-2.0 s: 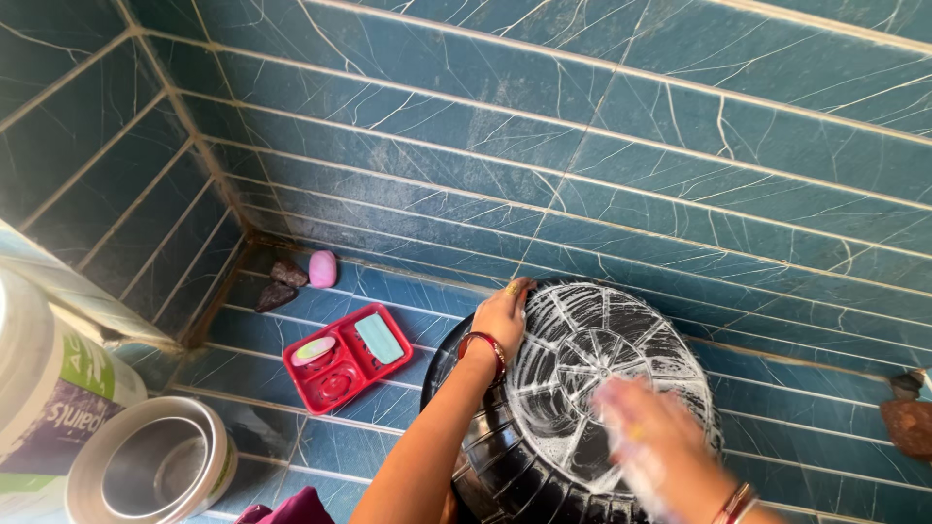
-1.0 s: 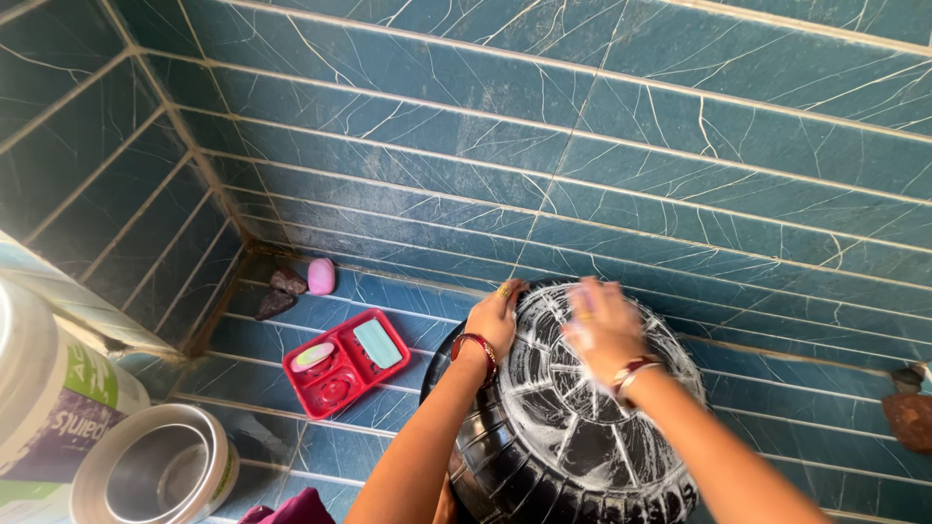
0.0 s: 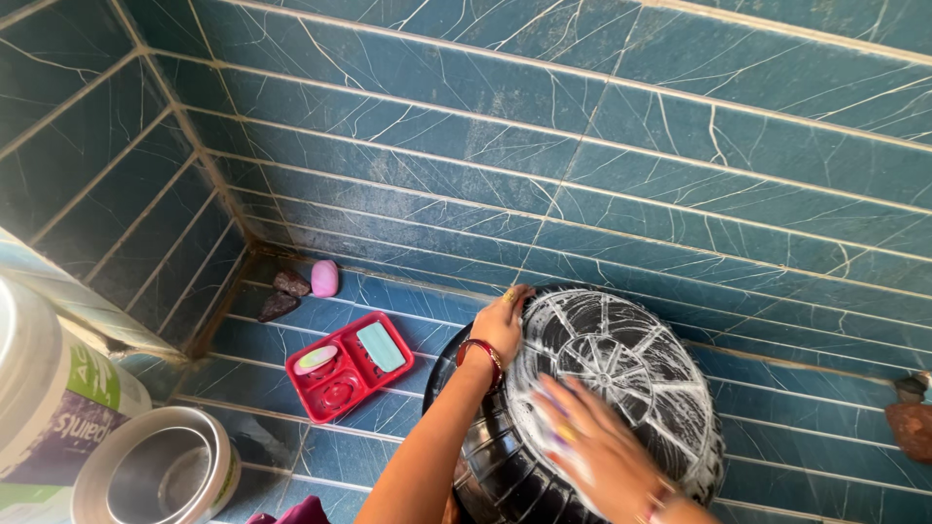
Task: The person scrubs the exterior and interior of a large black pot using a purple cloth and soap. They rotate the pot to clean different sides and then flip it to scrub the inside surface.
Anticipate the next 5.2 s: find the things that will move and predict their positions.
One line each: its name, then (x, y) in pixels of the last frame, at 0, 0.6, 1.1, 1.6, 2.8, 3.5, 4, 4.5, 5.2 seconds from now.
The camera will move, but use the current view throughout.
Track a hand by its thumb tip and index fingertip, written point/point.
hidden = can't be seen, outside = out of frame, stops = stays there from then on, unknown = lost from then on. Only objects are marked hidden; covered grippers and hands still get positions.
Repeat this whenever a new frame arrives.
purple soapy cloth: (565, 434) (559, 370) (618, 344) (591, 410) (603, 413) (602, 398) (620, 320) (576, 416) (622, 336)
left hand: (516, 302)/(525, 285) (518, 299)/(525, 285) (518, 299)/(526, 287) (563, 334)/(551, 305) (641, 409)/(590, 324) (631, 426)/(592, 343) (664, 338)/(633, 282) (610, 447)/(612, 388) (647, 355)/(645, 309)
right hand: (559, 436)/(546, 384) (550, 379)/(548, 331) (594, 343)/(600, 306) (632, 385)/(630, 347) (659, 392)/(659, 352) stops

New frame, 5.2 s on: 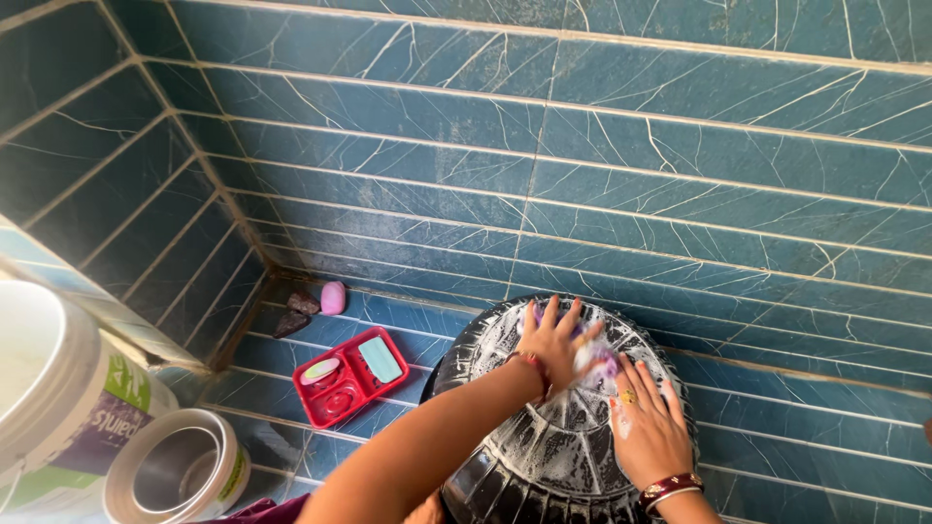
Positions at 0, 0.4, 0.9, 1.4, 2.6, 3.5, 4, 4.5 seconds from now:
purple soapy cloth: (587, 349) (537, 424) (587, 322) (552, 408) (553, 415) (542, 329) (598, 410) (588, 320)
left hand: (604, 367)/(605, 322) (550, 450)/(565, 393) (600, 330)/(600, 290) (572, 431)/(573, 372) (571, 443)/(576, 380) (561, 345)/(560, 296) (623, 442)/(633, 381) (608, 338)/(607, 296)
right hand: (613, 404)/(618, 365) (614, 402)/(617, 362) (614, 398)/(617, 360) (661, 404)/(680, 372) (654, 398)/(667, 362) stops

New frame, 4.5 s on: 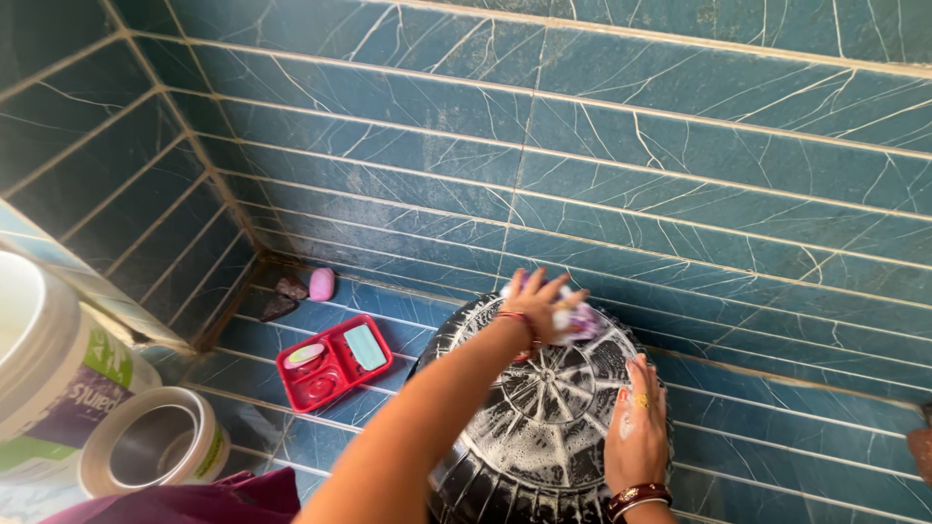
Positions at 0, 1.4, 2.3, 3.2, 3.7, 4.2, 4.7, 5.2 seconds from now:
purple soapy cloth: (568, 317) (500, 363) (536, 319) (595, 334) (521, 404) (605, 345) (573, 407) (596, 348)
left hand: (586, 335)/(588, 293) (527, 389)/(521, 333) (558, 341)/(552, 287) (616, 368)/(620, 306) (538, 441)/(541, 372) (625, 378)/(640, 323) (586, 445)/(598, 381) (624, 387)/(621, 324)

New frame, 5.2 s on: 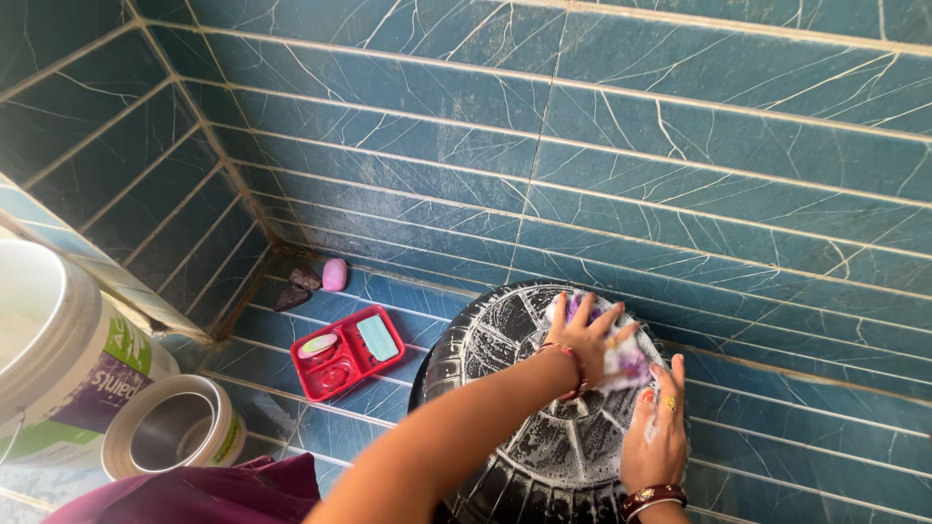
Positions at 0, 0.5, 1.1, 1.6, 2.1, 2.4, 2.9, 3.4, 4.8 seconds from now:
purple soapy cloth: (612, 349) (574, 411) (611, 339) (539, 427) (616, 340) (607, 354) (525, 356) (586, 338) (524, 313)
left hand: (640, 391)/(637, 325) (585, 453)/(600, 385) (639, 373)/(634, 311) (549, 468)/(570, 400) (640, 371)/(645, 315) (623, 394)/(626, 336) (534, 380)/(554, 328) (606, 374)/(608, 315) (479, 316)/(476, 302)
right hand: (649, 393)/(658, 366) (646, 398)/(656, 368) (645, 393)/(656, 366) (640, 401)/(651, 368) (646, 394)/(657, 365) (642, 401)/(656, 368) (644, 407)/(652, 373) (644, 406)/(656, 376) (510, 326)/(534, 303)

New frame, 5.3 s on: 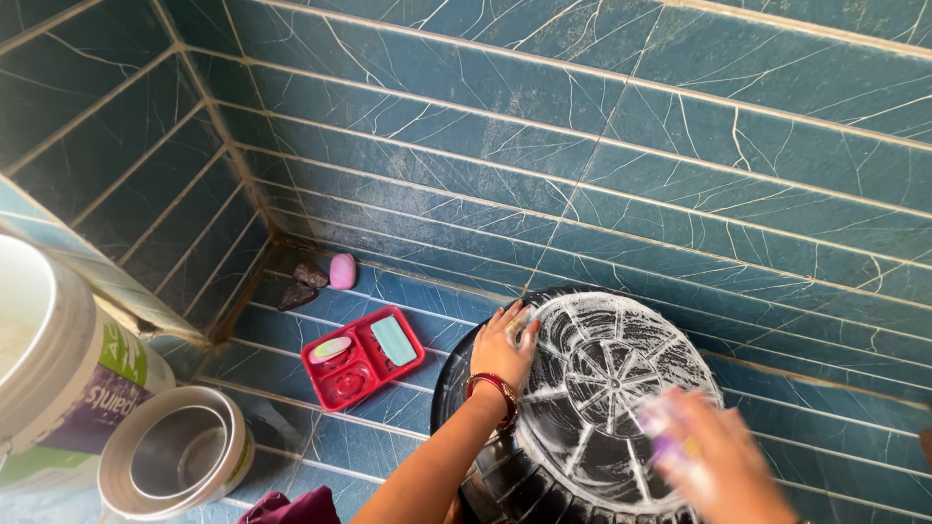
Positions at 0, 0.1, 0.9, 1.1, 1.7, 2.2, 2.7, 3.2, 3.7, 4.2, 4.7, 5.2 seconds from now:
purple soapy cloth: (673, 437) (695, 387) (681, 428) (663, 341) (658, 437) (554, 374) (686, 347) (528, 383) (613, 517) (722, 393) (729, 442) (576, 429)
left hand: (536, 326)/(530, 308) (535, 326)/(530, 310) (553, 322)/(535, 300) (546, 320)/(534, 301) (540, 314)/(532, 298) (532, 317)/(533, 301) (529, 314)/(530, 301) (437, 327)/(472, 311) (569, 324)/(539, 293) (581, 332)/(556, 289) (575, 332)/(565, 296) (550, 307)/(549, 295)
right hand: (655, 452)/(649, 410) (673, 402)/(688, 350) (663, 435)/(662, 388) (635, 351)/(657, 309) (640, 446)/(651, 389) (546, 392)/(552, 339) (660, 343)/(672, 311) (488, 389)/(486, 366) outside (718, 396)/(715, 369) (732, 414)/(708, 423) (566, 447)/(561, 407)

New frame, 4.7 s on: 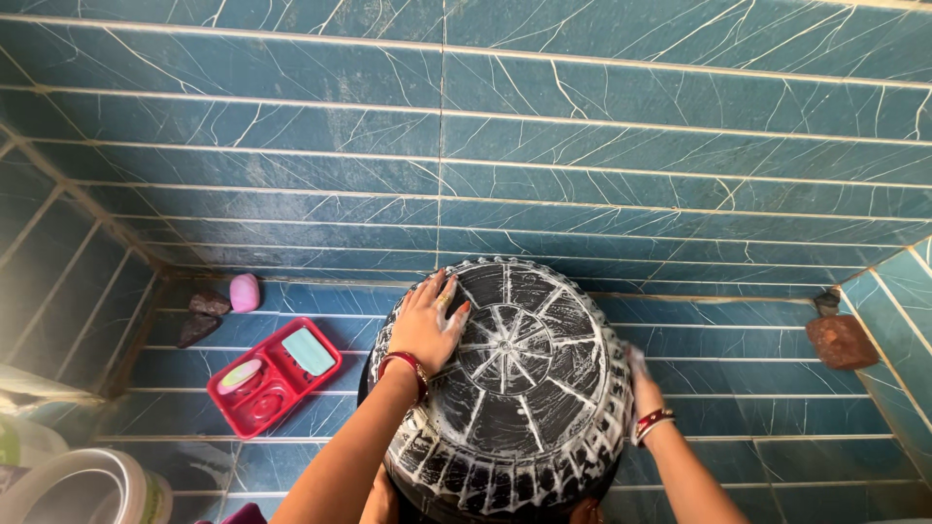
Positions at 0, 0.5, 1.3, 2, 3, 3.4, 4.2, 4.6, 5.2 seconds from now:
purple soapy cloth: (635, 371) (475, 399) (475, 419) (467, 406) (565, 350) (453, 377) (481, 353) (468, 298) (459, 290)
left hand: (466, 308)/(453, 276) (434, 291)/(438, 279) (422, 288)/(426, 273) (427, 288)/(424, 274) (432, 291)/(432, 278) (418, 285)/(427, 279) stops
right hand: (631, 346)/(618, 359) (469, 418)/(458, 382) (482, 442)/(454, 406) (463, 433)/(447, 390) (553, 368)/(537, 322) (455, 403)/(442, 362) (470, 370)/(457, 336) (464, 323)/(456, 284) (452, 307)/(444, 275)

